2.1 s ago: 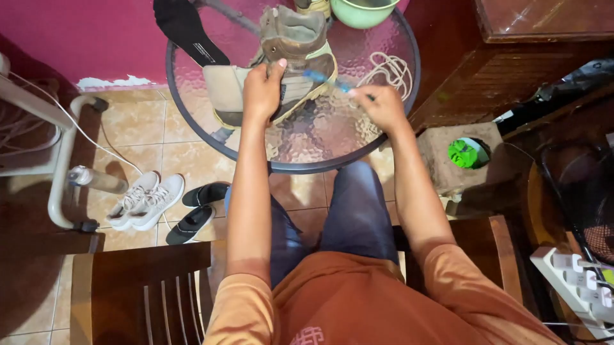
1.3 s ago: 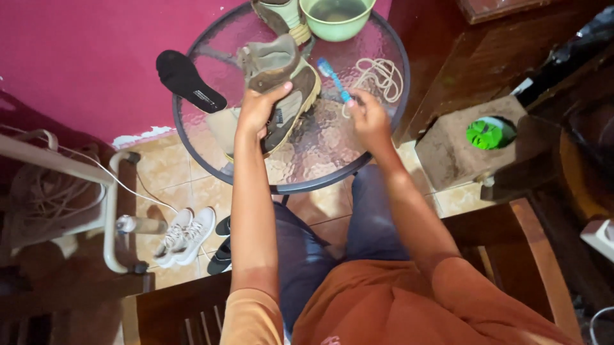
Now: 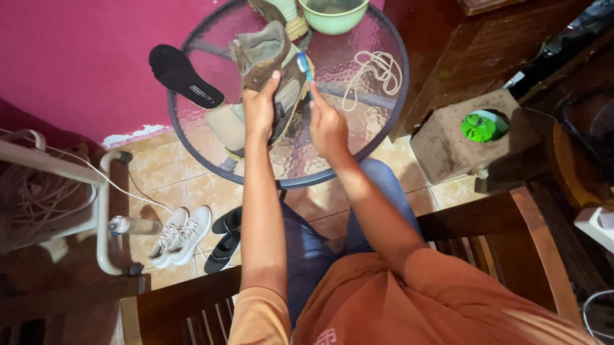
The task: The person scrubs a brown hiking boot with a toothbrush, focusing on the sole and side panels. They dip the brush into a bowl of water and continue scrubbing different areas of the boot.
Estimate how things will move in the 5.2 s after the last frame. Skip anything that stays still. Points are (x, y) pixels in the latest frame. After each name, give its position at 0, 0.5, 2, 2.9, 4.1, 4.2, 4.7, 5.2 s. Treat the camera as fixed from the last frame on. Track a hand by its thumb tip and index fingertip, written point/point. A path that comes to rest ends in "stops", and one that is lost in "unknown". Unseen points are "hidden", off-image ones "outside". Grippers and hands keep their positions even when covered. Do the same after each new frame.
blue toothbrush: (309, 80) (299, 90) (311, 90) (312, 91) (297, 98) (310, 94) (307, 98) (311, 99)
left hand: (278, 68)/(273, 62) (278, 67)/(274, 61) (284, 70)/(281, 68) (288, 68)/(282, 72) (281, 73)/(284, 77) (281, 73)/(284, 72) (283, 72)/(279, 65) (281, 72)/(284, 73)
right hand: (316, 107)/(312, 83) (310, 122)/(302, 98) (315, 120)/(312, 94) (318, 117)/(314, 93) (310, 129)/(302, 105) (317, 122)/(312, 98) (319, 126)/(309, 103) (324, 124)/(316, 103)

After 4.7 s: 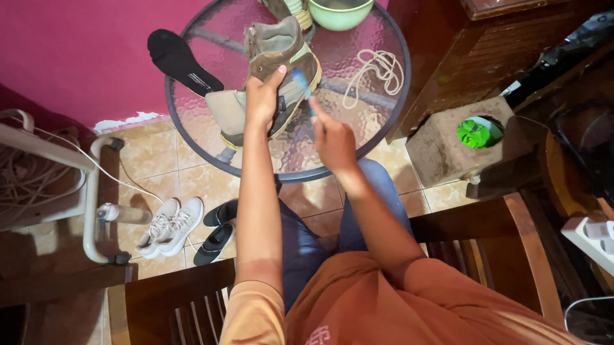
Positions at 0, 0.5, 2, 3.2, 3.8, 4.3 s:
brown hiking boot: (273, 85) (273, 84) (275, 98) (275, 100) stops
blue toothbrush: (308, 93) (313, 94) (335, 99) (320, 97) (333, 96) (330, 100)
left hand: (285, 65)/(281, 58) (283, 66)/(286, 67) (288, 84)/(291, 78) stops
right hand: (319, 122)/(310, 98) (324, 120)/(317, 98) (351, 101)/(352, 106) (336, 95)/(344, 101) (350, 92)/(359, 99) (347, 98)/(357, 105)

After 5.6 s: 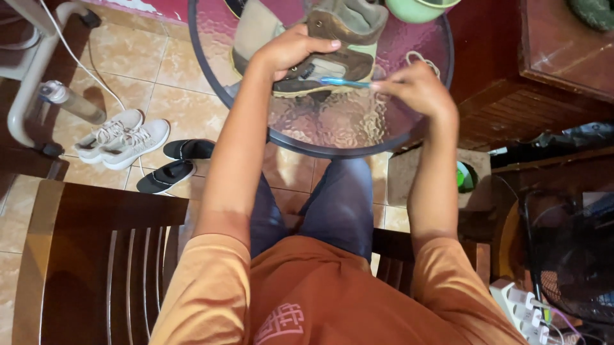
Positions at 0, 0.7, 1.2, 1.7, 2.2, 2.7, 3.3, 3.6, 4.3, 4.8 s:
blue toothbrush: (354, 83) (309, 98) (319, 93) (322, 92) (363, 82) (370, 80) (398, 70) (411, 63) (406, 65) (403, 67)
left hand: (340, 47)/(344, 43) (341, 48)/(346, 41) (342, 41)/(346, 33) (343, 39)/(345, 31) (344, 39)/(346, 31) (345, 39)/(347, 33) (344, 39)/(349, 32) (347, 41)/(349, 25) (283, 60)/(246, 32) (295, 89)/(263, 38)
right hand: (373, 88)/(380, 97) (323, 98)/(351, 116) (335, 98)/(339, 115) (336, 95)/(342, 111) (378, 89)/(404, 105) (386, 87)/(391, 98) (410, 81)/(415, 99) (421, 79)/(417, 95) (416, 80)/(414, 96) (415, 82)/(413, 94)

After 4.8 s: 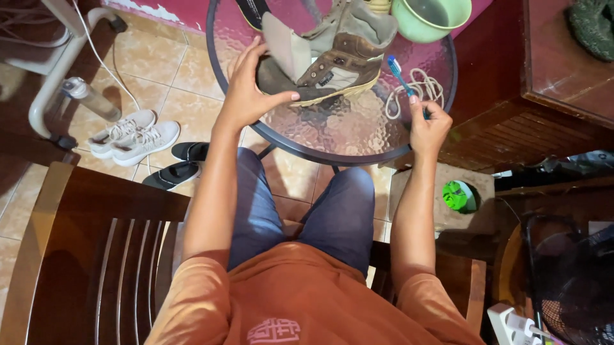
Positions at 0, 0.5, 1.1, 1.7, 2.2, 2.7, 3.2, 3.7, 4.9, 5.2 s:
brown hiking boot: (324, 65) (336, 60) (326, 58) (342, 58) (334, 58) (337, 49) (328, 42) (321, 38) (317, 35) (319, 33)
blue toothbrush: (404, 82) (405, 86) (386, 30) (398, 58) (422, 65) (339, 71) (341, 71) (330, 81) (373, 62) (373, 62)
left hand: (297, 96)/(271, 46) (316, 73)/(310, 14) (324, 54)/(285, 9) (341, 55)/(330, 45) (306, 105)/(275, 39) (308, 81)/(281, 44) (291, 66)/(273, 53) (276, 57)/(268, 52) (262, 33)/(259, 44) (260, 32)/(263, 44)
right hand: (414, 97)/(413, 109) (415, 98)/(414, 111) (351, 63)/(369, 59) (358, 84)/(383, 85) (373, 84)/(393, 83) (353, 88)/(357, 105) (352, 87)/(359, 112) (341, 98)/(344, 113) (373, 87)/(372, 106) (378, 83)/(373, 103)

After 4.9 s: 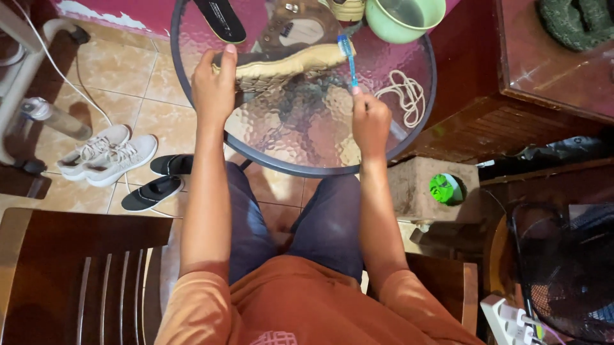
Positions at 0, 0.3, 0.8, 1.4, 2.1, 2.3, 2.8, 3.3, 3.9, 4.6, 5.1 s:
brown hiking boot: (290, 46) (292, 44) (293, 46) (300, 50) (300, 47) (301, 48) (296, 44) (298, 43) (301, 47) (308, 51) (310, 57)
blue toothbrush: (351, 69) (351, 69) (359, 65) (327, 80) (367, 61) (345, 74) (356, 60) (354, 53) (356, 51) (325, 72) (328, 70)
left hand: (231, 48)/(229, 57) (228, 47)/(233, 58) (232, 54)/(233, 60) (242, 60)/(237, 57) (261, 65)/(239, 53) (260, 64)/(239, 51) (259, 69)/(237, 55) (261, 67)/(241, 54) (262, 68)/(242, 53) (269, 74)/(243, 54) (283, 96)/(253, 61)
right hand: (353, 95)/(353, 114) (357, 91)/(354, 110) (364, 86)/(355, 107) (343, 105)/(342, 116) (372, 82)/(370, 93) (353, 98)/(353, 109) (361, 85)/(360, 92) (361, 77)/(364, 64) (362, 77)/(361, 67) (339, 89)/(337, 85) (340, 91)/(336, 82)

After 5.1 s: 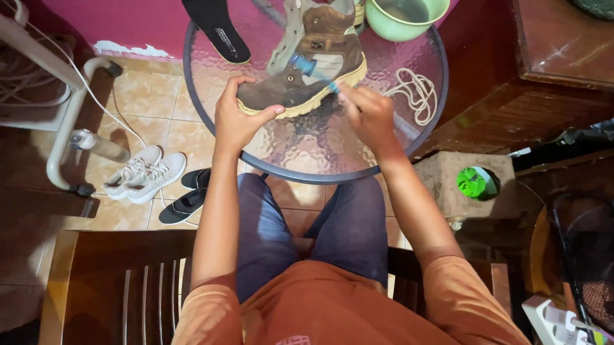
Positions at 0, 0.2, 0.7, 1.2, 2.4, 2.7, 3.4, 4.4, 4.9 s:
brown hiking boot: (305, 71) (304, 70) (305, 69) (305, 67) (300, 69) (301, 68) (301, 68) (293, 63) (289, 60)
blue toothbrush: (324, 80) (320, 82) (320, 82) (315, 86) (325, 82) (315, 99) (311, 104) (281, 115) (272, 130)
left hand: (284, 111)/(252, 81) (282, 108)/(251, 81) (282, 108)/(251, 81) (280, 105)/(250, 80) (281, 113)/(248, 81) (283, 117)/(248, 82) (283, 126)/(246, 82) (278, 120)/(255, 85) (277, 120)/(253, 88)
right hand: (339, 99)/(334, 91) (339, 100)/(332, 91) (339, 100)/(332, 91) (337, 104)/(328, 97) (345, 112)/(340, 109) (328, 119)/(324, 117) (326, 130)/(321, 114) (300, 142)/(293, 128) (293, 155)/(283, 148)

